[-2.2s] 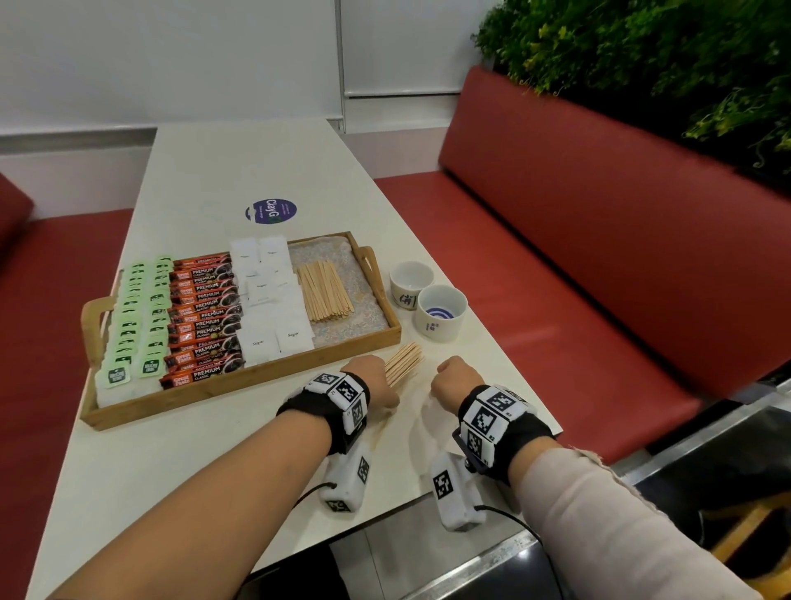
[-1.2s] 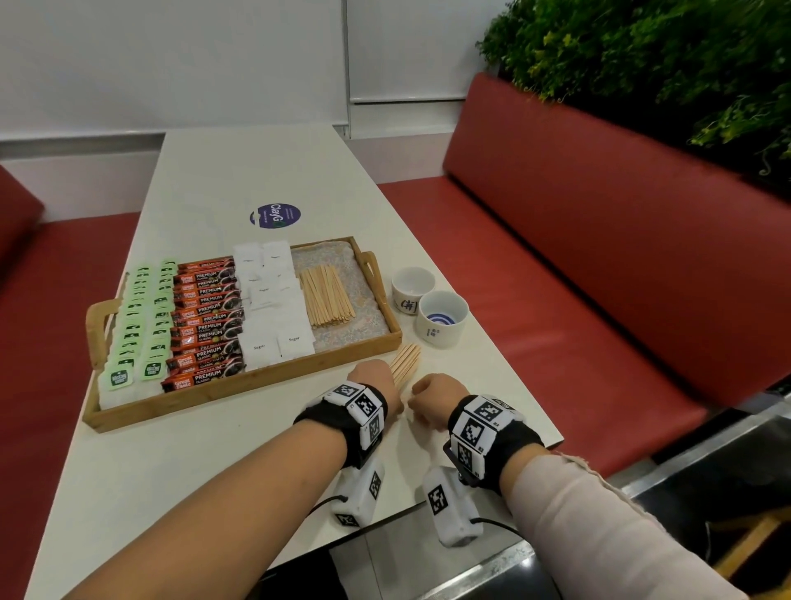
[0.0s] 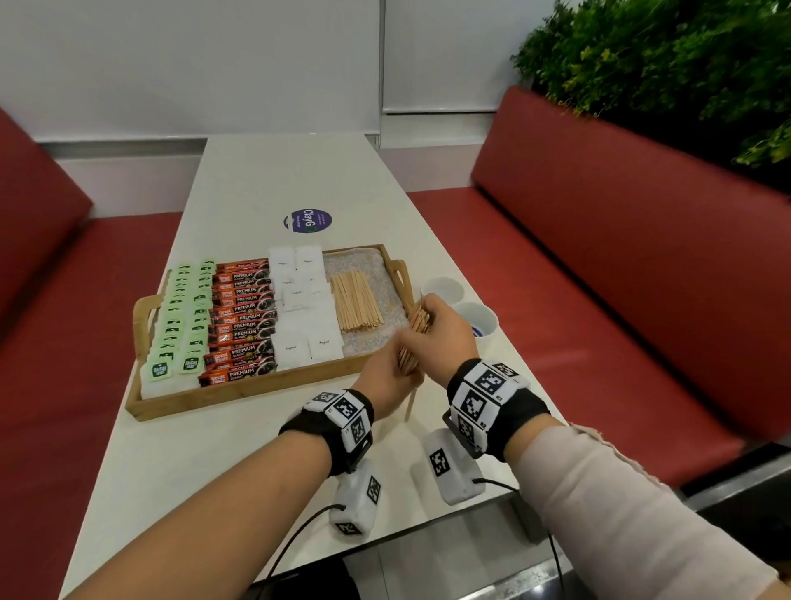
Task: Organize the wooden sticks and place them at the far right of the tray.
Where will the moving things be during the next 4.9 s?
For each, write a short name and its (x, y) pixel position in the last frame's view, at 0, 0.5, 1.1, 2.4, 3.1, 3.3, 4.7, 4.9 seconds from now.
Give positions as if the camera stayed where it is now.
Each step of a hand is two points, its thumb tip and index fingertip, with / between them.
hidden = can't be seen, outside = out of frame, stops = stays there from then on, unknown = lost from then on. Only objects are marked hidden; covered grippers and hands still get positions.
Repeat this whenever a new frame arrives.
bundle of wooden sticks: (413, 344) (401, 333) (399, 341) (392, 344) (394, 348) (391, 340) (365, 261) (373, 267)
left hand: (425, 370)/(421, 337) (415, 343)/(420, 329) (414, 365)/(417, 364) (411, 358)/(413, 361) (400, 367)/(404, 348) (412, 355)/(412, 355) (393, 277)/(391, 276) (385, 243)/(377, 253)
right hand: (400, 330)/(412, 322) (370, 330)/(390, 298) (381, 344)/(394, 285) (405, 320)/(408, 293) (382, 345)/(374, 301) (399, 327)/(410, 281) (364, 295)/(380, 288) (371, 297)/(378, 309)

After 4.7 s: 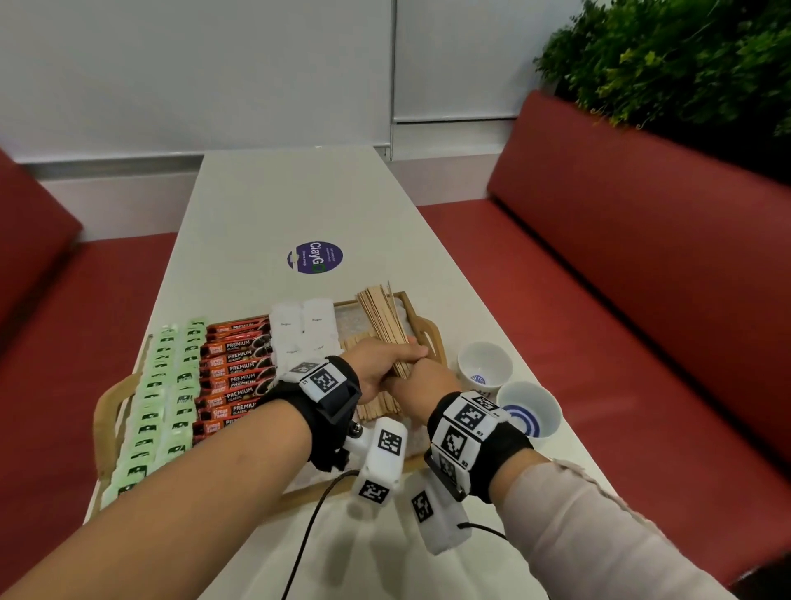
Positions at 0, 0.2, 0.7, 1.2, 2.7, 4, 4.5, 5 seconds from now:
bundle of wooden sticks: (389, 332) (400, 338) (402, 361) (401, 372) (364, 300) stops
wooden tray with packets: (272, 402) (272, 402) (272, 402) (272, 402) (272, 402) (297, 399) (292, 380) (283, 342)
left hand: (426, 354)/(423, 352) (414, 310)/(402, 314) (369, 340)/(418, 323) (365, 353)/(415, 343) (289, 411)/(312, 356) (139, 451)/(115, 399) (135, 424)/(113, 377) (137, 375)/(128, 334)
right hand: (390, 379)/(407, 363) (398, 378)/(408, 397) (404, 396)/(413, 403) (396, 401)/(416, 402) (430, 411)/(436, 398) (400, 387)/(432, 337) (396, 358)/(423, 324) (380, 322)/(400, 295)

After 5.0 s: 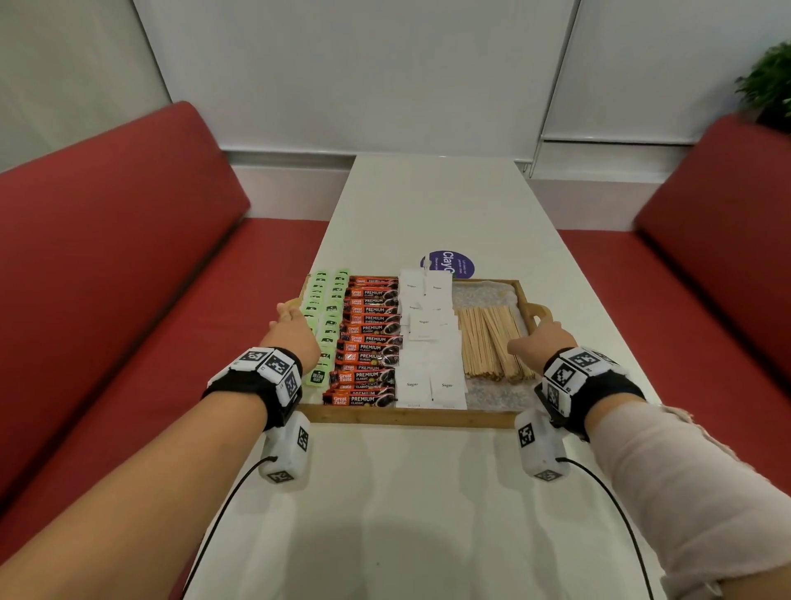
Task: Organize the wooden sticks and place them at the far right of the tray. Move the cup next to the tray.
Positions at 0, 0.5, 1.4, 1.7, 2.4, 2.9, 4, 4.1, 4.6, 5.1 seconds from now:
wooden tray with packets: (414, 344) (412, 319) (413, 315) (405, 319) stops
small white cup with dark lettering: hidden hidden hidden hidden (652, 443) (637, 420) (575, 321) (576, 319) (576, 316) (562, 303)
white cup with blue rings inside: (708, 508) (708, 508) (708, 508) (708, 508) (709, 525) (700, 497) (604, 374) (602, 371) (606, 365) (599, 357)
left hand: (294, 343)/(291, 306) (299, 317)/(296, 284) (332, 309)/(328, 285) (419, 318)/(424, 306) (650, 460)/(630, 390) (629, 428)/(655, 403) (573, 321)/(566, 319) (572, 319)/(563, 317) (565, 341)/(581, 332) (537, 334)/(567, 306)
right hand: (514, 348)/(540, 324) (506, 324)/(530, 300) (516, 325)/(533, 300) (578, 325)/(576, 312) (670, 530)/(712, 466) (662, 513)/(694, 450) (586, 395)/(613, 344) (584, 391)/(612, 341) (578, 376)/(603, 356) (574, 367)/(601, 347)

